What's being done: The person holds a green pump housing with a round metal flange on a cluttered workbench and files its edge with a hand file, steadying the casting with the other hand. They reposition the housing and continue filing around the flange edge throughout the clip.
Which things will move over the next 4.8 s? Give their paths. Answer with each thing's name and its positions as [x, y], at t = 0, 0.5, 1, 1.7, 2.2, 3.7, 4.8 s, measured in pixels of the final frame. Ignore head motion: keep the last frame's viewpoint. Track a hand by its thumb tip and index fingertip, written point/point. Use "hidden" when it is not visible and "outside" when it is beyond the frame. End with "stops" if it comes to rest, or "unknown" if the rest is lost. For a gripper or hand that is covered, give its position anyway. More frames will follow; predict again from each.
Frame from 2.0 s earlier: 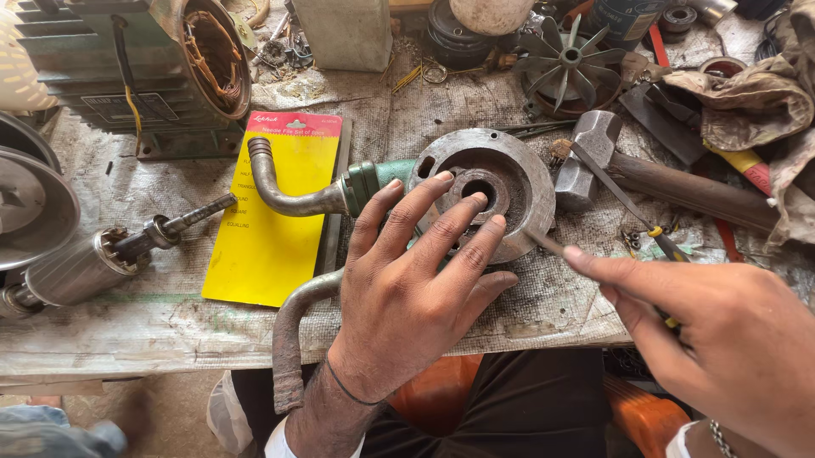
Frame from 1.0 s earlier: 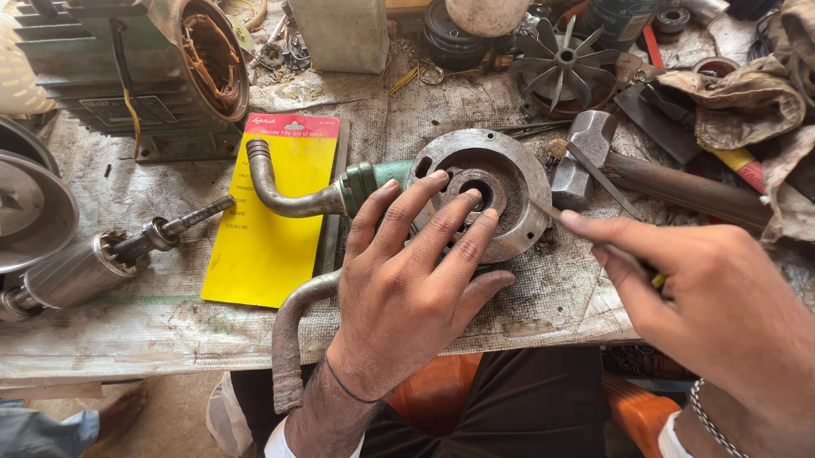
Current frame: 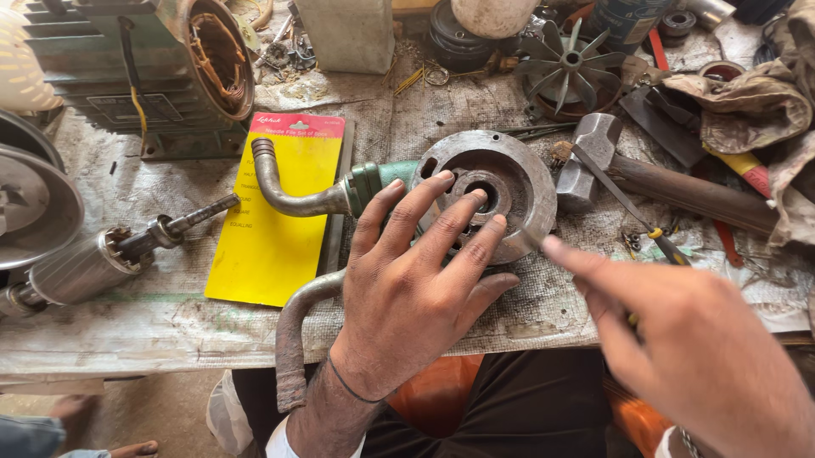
hand file with black and yellow handle: [579, 274] [563, 287] [586, 285] [612, 273] [598, 256] [578, 277] [567, 281]
left hand: [508, 280]/[497, 220] [507, 283]/[501, 222] [507, 282]/[493, 217] [508, 279]/[494, 214] [506, 280]/[492, 211] [555, 328]/[548, 252] [574, 341]/[536, 239]
right hand: [595, 296]/[553, 238] [589, 327]/[550, 269] [610, 321]/[565, 267] [633, 305]/[603, 263] [605, 287]/[578, 232] [598, 314]/[570, 257] [586, 328]/[556, 267]

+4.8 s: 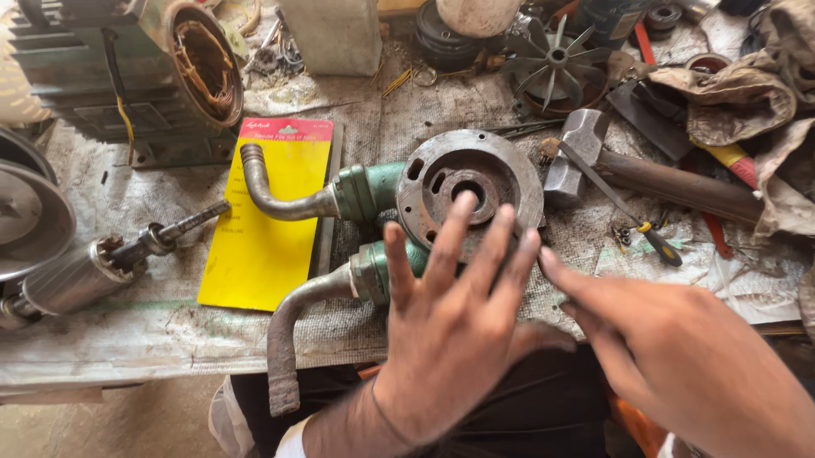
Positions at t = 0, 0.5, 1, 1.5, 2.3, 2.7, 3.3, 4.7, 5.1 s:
hand file with black and yellow handle: [560, 277] [551, 290] [555, 285] [559, 283] [555, 271] [563, 284] [569, 252] [556, 265] [561, 304]
left hand: [568, 337]/[528, 236] [573, 361]/[522, 247] [583, 364]/[525, 245] [581, 365]/[527, 250] [594, 352]/[529, 226] [585, 367]/[526, 242] [619, 361]/[544, 214] [594, 389]/[516, 237] [605, 401]/[525, 248]
right hand: [582, 324]/[550, 263] [577, 347]/[548, 267] [584, 344]/[553, 267] [600, 346]/[563, 274] [594, 323]/[563, 262] [587, 335]/[548, 270] [599, 307]/[570, 248] [577, 317]/[551, 263] [586, 354]/[555, 289]

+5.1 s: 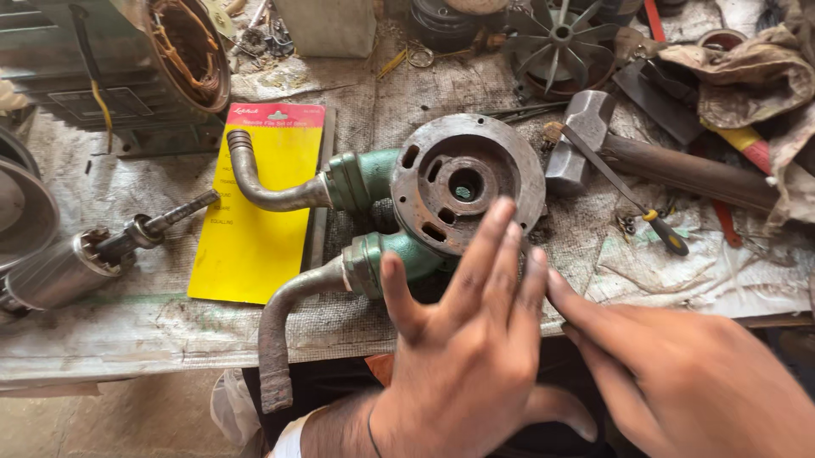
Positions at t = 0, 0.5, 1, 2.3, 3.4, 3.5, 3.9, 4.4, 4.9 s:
hand file with black and yellow handle: [562, 294] [546, 276] [564, 256] [537, 258] [545, 264] [544, 265] [553, 278] [548, 274] [541, 271]
left hand: [605, 393]/[525, 237] [579, 393]/[508, 239] [608, 367]/[536, 210] [506, 349]/[498, 243] [540, 366]/[521, 251] [540, 365]/[521, 252] [545, 382]/[536, 250] [565, 404]/[528, 242] [561, 409]/[520, 250]
right hand: [586, 345]/[556, 278] [576, 340]/[551, 266] [592, 307]/[568, 256] [573, 327]/[550, 261] [565, 311]/[558, 276] [564, 310]/[551, 274] [567, 310]/[551, 267] [564, 305]/[548, 267] [566, 318]/[548, 275]

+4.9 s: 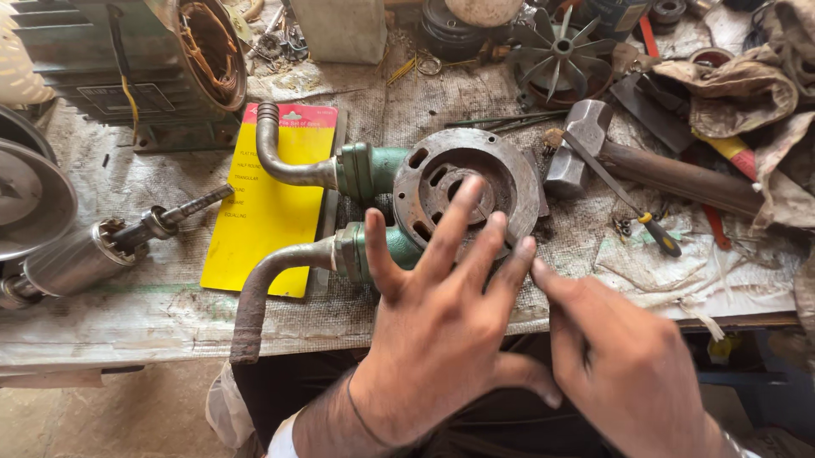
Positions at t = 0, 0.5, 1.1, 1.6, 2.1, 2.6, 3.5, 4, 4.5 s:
hand file with black and yellow handle: [541, 271] [549, 266] [555, 271] [564, 276] [563, 244] [565, 244] [554, 274] [554, 266] [559, 255]
left hand: [559, 405]/[521, 250] [570, 385]/[532, 241] [555, 368]/[528, 254] [589, 384]/[540, 251] [586, 358]/[540, 223] [589, 361]/[540, 218] [574, 402]/[525, 248] [566, 388]/[528, 242] [571, 381]/[535, 231]
right hand: [564, 318]/[548, 276] [566, 300]/[548, 261] [571, 310]/[566, 274] [572, 298]/[564, 268] [571, 273]/[568, 242] [574, 269]/[570, 244] [569, 301]/[563, 274] [565, 295]/[559, 267] [569, 282]/[566, 252]

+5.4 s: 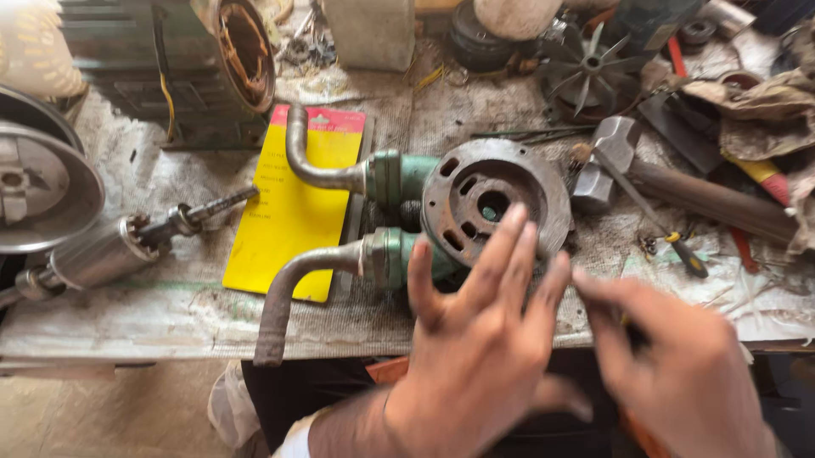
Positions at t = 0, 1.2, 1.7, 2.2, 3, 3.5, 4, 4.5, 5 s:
hand file with black and yellow handle: [579, 279] [582, 261] [574, 290] [584, 264] [587, 252] [581, 268] [580, 272] [582, 257] [572, 243]
left hand: [596, 398]/[558, 244] [573, 371]/[556, 247] [572, 399]/[550, 266] [583, 377]/[562, 248] [571, 355]/[555, 243] [584, 372]/[558, 246] [585, 380]/[559, 248] [570, 374]/[555, 241] [528, 352]/[456, 169]
right hand: [587, 305]/[583, 274] [586, 294]/[583, 268] [587, 312]/[584, 285] [587, 294]/[587, 269] [596, 285]/[597, 261] [592, 297]/[588, 267] [587, 307]/[585, 278] [589, 283]/[588, 255] [589, 274]/[586, 250]

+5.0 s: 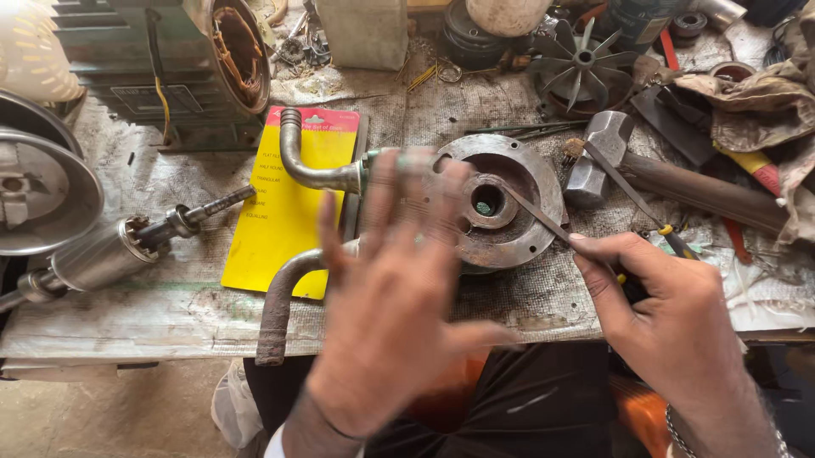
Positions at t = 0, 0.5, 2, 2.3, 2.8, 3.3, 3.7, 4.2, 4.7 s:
hand file with black and yellow handle: [568, 238] [575, 269] [623, 229] [621, 229] [587, 228] [625, 240] [641, 222] [586, 220] [575, 216]
left hand: [526, 346]/[449, 164] [463, 285]/[372, 136] [459, 291]/[369, 147] [465, 293]/[369, 144] [465, 288]/[375, 145] stops
right hand: [586, 268]/[583, 244] [583, 297]/[577, 256] [617, 241]/[644, 205] [614, 246]/[642, 208] [591, 250]/[608, 223] [620, 244]/[626, 223] [631, 244]/[648, 222] [596, 254]/[607, 232] [597, 242]/[597, 214]

